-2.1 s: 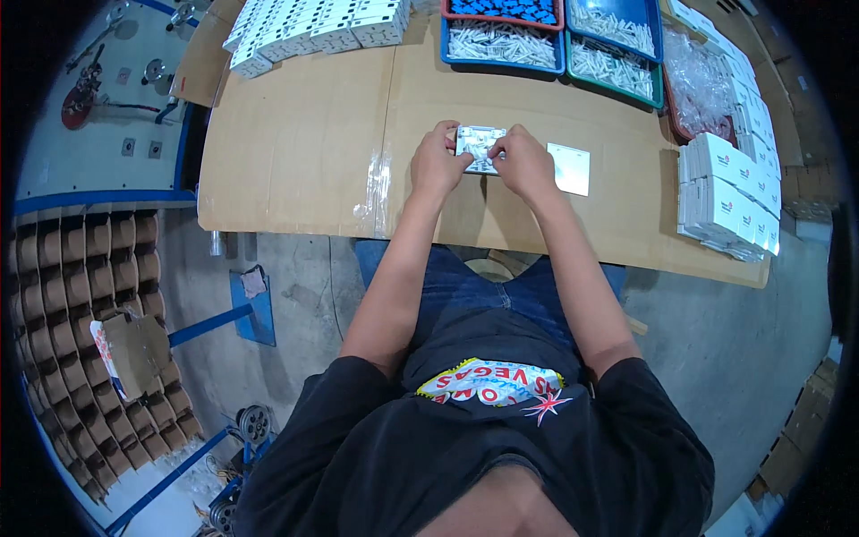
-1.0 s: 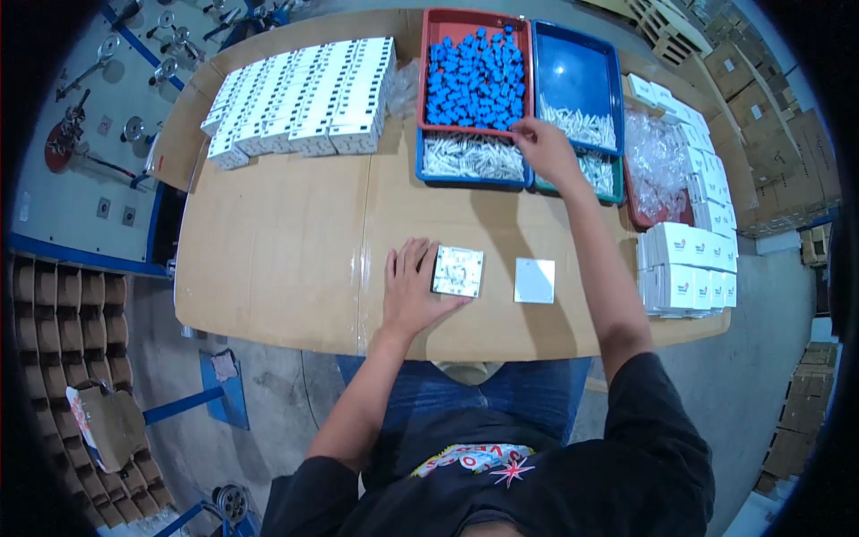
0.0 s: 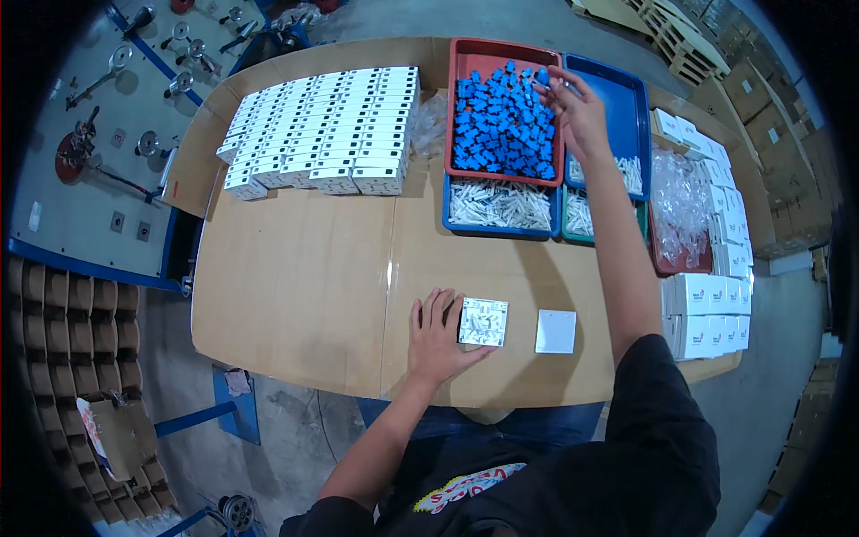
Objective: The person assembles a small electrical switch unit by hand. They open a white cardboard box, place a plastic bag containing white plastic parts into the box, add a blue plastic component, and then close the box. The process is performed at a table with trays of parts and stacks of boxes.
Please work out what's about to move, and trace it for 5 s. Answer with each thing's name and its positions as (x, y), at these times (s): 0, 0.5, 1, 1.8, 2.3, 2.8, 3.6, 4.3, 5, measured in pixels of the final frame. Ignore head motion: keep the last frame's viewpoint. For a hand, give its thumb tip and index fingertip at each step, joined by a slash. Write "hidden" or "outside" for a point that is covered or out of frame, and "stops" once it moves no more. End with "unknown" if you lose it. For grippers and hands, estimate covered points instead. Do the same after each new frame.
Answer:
white square plastic case base with small parts: (483, 322) (483, 322) (483, 322) (483, 322) (481, 323) (476, 324) (478, 318) (480, 325) (476, 365)
white square lid with logo: (556, 332) (556, 332) (556, 332) (556, 332) (556, 332) (556, 332) (556, 332) (549, 327) (580, 332)
small blue plastic component: hidden (549, 204) (547, 249) (507, 287) (491, 299) (470, 299) (469, 297) (465, 299) (495, 337)
left hand: (492, 348)/(461, 298) (491, 345)/(459, 293) (491, 345)/(459, 293) (491, 344)/(460, 294) (492, 344)/(461, 294) (494, 344)/(460, 292) (484, 341)/(461, 292) (487, 339)/(458, 293) (443, 348)/(485, 316)
right hand: (554, 82)/(549, 71) (568, 209)/(544, 195) (560, 255)/(538, 223) (507, 295)/(500, 272) (488, 313)/(489, 291) (470, 312)/(472, 291) (474, 321)/(472, 301) (552, 330)/(571, 318) (614, 329)/(597, 312)

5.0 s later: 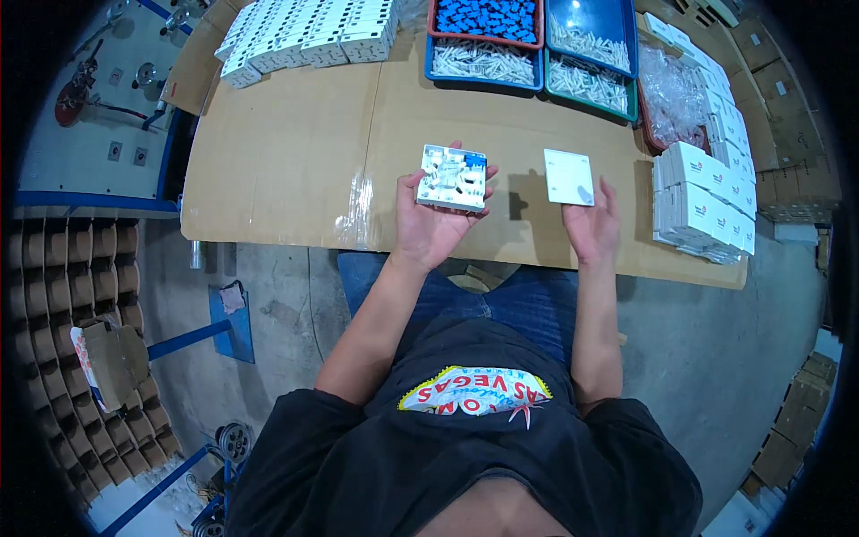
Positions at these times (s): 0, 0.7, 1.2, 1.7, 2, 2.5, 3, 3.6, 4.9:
white square plastic case base with small parts: (451, 179) (466, 184) (471, 195) (475, 196) (477, 196) (478, 196) (479, 199) (476, 196) (472, 196)
white square lid with logo: (569, 177) (608, 183) (586, 176) (505, 197) stops
small blue plastic component: (474, 161) (491, 173) (495, 183) hidden hidden hidden hidden hidden hidden
left hand: (417, 165)/(463, 144) (431, 164)/(476, 151) (446, 172)/(484, 161) (465, 169)/(498, 173) (470, 168)/(500, 174) (467, 170)/(498, 166) (469, 173)/(502, 178) (464, 168)/(500, 173) (460, 187)/(492, 190)
right hand: (607, 184)/(586, 166) (630, 184)/(603, 155) (623, 172)/(587, 142) (484, 228)/(494, 175) (480, 235)/(487, 180) (478, 238)/(485, 182) (478, 238)/(483, 183) (478, 235)/(485, 182) (480, 227)/(489, 177)

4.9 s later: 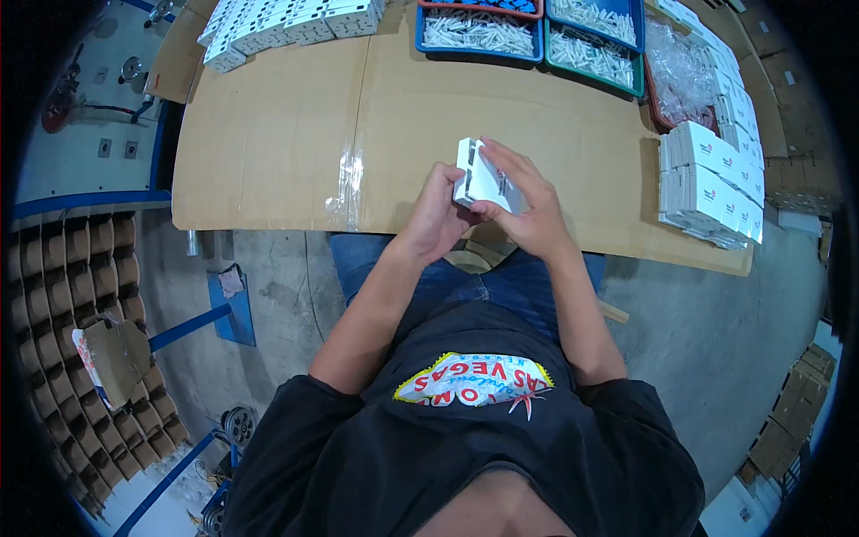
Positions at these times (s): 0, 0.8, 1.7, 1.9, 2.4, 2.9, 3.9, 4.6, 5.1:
white square plastic case base with small parts: (467, 173) (475, 192) (481, 191) (480, 192) (482, 191) (484, 189) (481, 197) (474, 205) (469, 208)
white square lid with logo: (493, 180) (552, 157) (501, 155) (496, 154) (485, 152) hidden hidden hidden (480, 202)
left hand: (453, 164)/(488, 167) (430, 147)/(495, 155) (443, 154)/(501, 157) (441, 154)/(497, 156) (441, 155)/(503, 162) (445, 158)/(501, 159) (448, 164)/(492, 166) stops
right hand: (475, 207)/(484, 153) (556, 158)/(552, 139) (487, 160)/(476, 155) (476, 153)/(456, 144) (479, 135)/(465, 144) (475, 150)/(459, 156) (473, 167)/(464, 178) (472, 196)/(458, 175) (467, 219)/(456, 175)

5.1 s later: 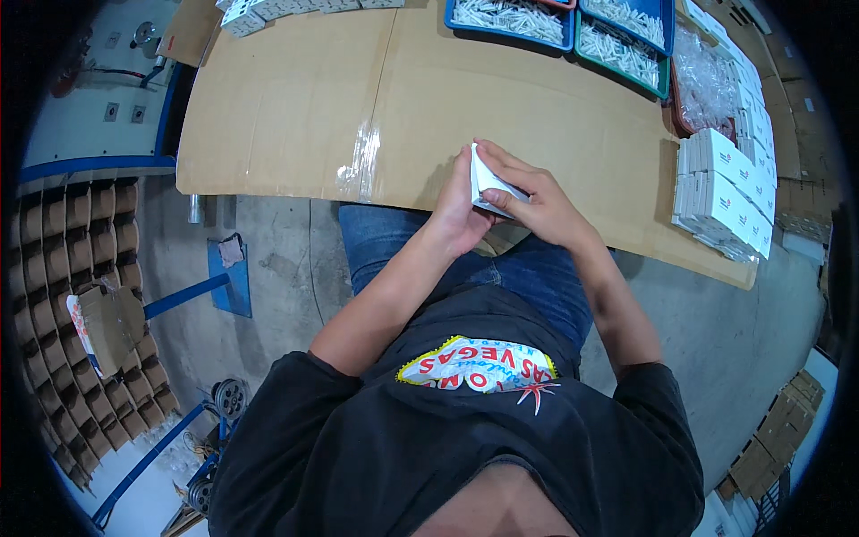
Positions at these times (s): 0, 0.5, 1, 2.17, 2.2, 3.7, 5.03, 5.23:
white square plastic case base with small parts: (487, 188) (477, 178) (480, 186) (500, 177) (499, 178) (492, 185) (475, 170) (475, 170)
white square lid with logo: (501, 183) (501, 175) (501, 173) (502, 139) (502, 140) hidden (498, 168) (498, 167)
left hand: (465, 146)/(508, 158) (470, 133)/(511, 145) (470, 134)/(509, 144) (470, 139)/(514, 148) (471, 139)/(515, 147) (466, 144)/(507, 154) (461, 133)/(503, 140) (462, 134)/(504, 142)
right hand: (486, 198)/(478, 152) (483, 211)/(483, 141) (486, 214)/(481, 145) (508, 149)/(491, 130) (507, 148)/(491, 131) (489, 171)/(477, 153) (482, 193)/(480, 143) (482, 195)/(480, 144)

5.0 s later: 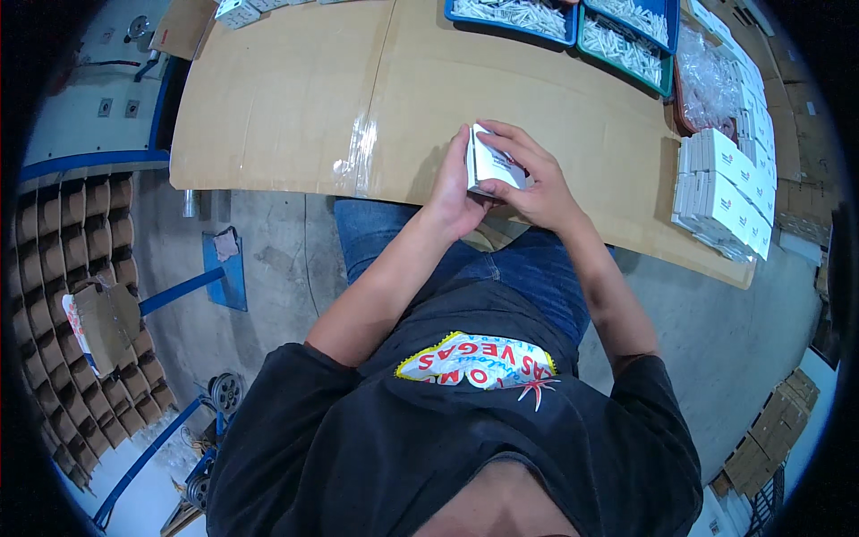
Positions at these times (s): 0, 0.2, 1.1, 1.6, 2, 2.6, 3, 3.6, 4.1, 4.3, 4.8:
white square plastic case base with small parts: (474, 165) (474, 165) (490, 145) (498, 148) (485, 143) (479, 138) (481, 139) (480, 141) (481, 146) (482, 145) (489, 144)
white square lid with logo: (498, 164) (498, 163) (508, 155) (516, 161) (532, 161) (511, 152) stops
left hand: (460, 127)/(504, 135) (461, 128)/(505, 136) (475, 144)/(486, 85) (478, 137)/(523, 136) (461, 124)/(509, 104) (469, 119)/(513, 105) (469, 121)/(516, 115) (470, 124)/(517, 116) (467, 126)/(506, 120) (470, 132)/(507, 132) (497, 158)/(492, 129)
right hand: (482, 189)/(480, 138) (482, 191)/(480, 139) (481, 210)/(510, 140) (504, 207)/(522, 137) (521, 201)/(527, 137) (497, 204)/(503, 140) (502, 201)/(506, 141) (499, 201)/(501, 139) (503, 201)/(497, 137) (504, 199)/(494, 137) (506, 197)/(507, 133)

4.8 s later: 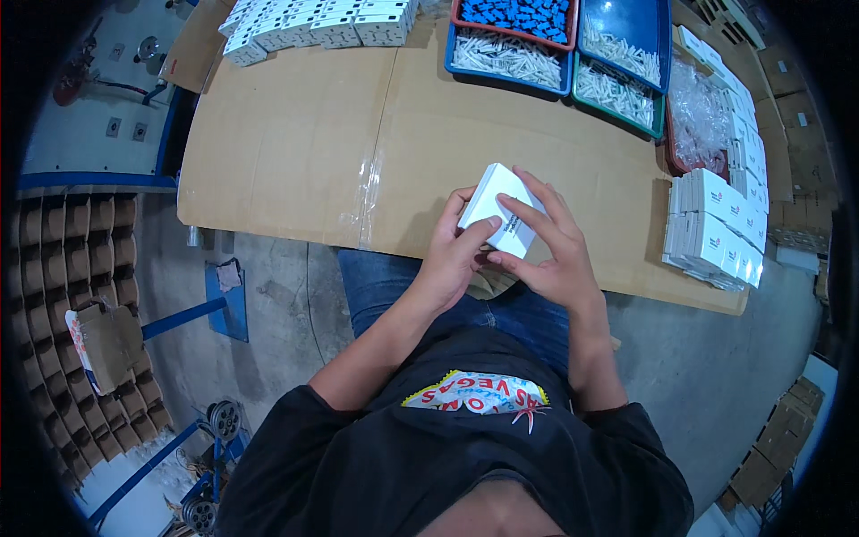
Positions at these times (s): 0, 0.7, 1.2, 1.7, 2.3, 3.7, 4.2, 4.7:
white square plastic case base with small parts: (486, 205) (516, 237) (504, 210) (522, 223) (523, 233) (514, 227) (504, 197) (535, 185)
white square lid with logo: (503, 213) (520, 254) (506, 207) (519, 234) (522, 244) (513, 234) (504, 201) (532, 188)
left hand: (493, 219)/(490, 188) (516, 258)/(519, 224) (482, 210)/(490, 193) (511, 248)/(511, 198) (510, 254)/(521, 218) (505, 246)/(512, 217) (495, 230)/(501, 196) (471, 231)/(490, 212)
right hand: (501, 255)/(503, 197) (535, 231)/(534, 212) (533, 228)/(532, 197) (518, 242)/(526, 207) (526, 258)/(532, 219) (521, 242)/(527, 212) (508, 234)/(526, 190) (537, 206)/(552, 173)

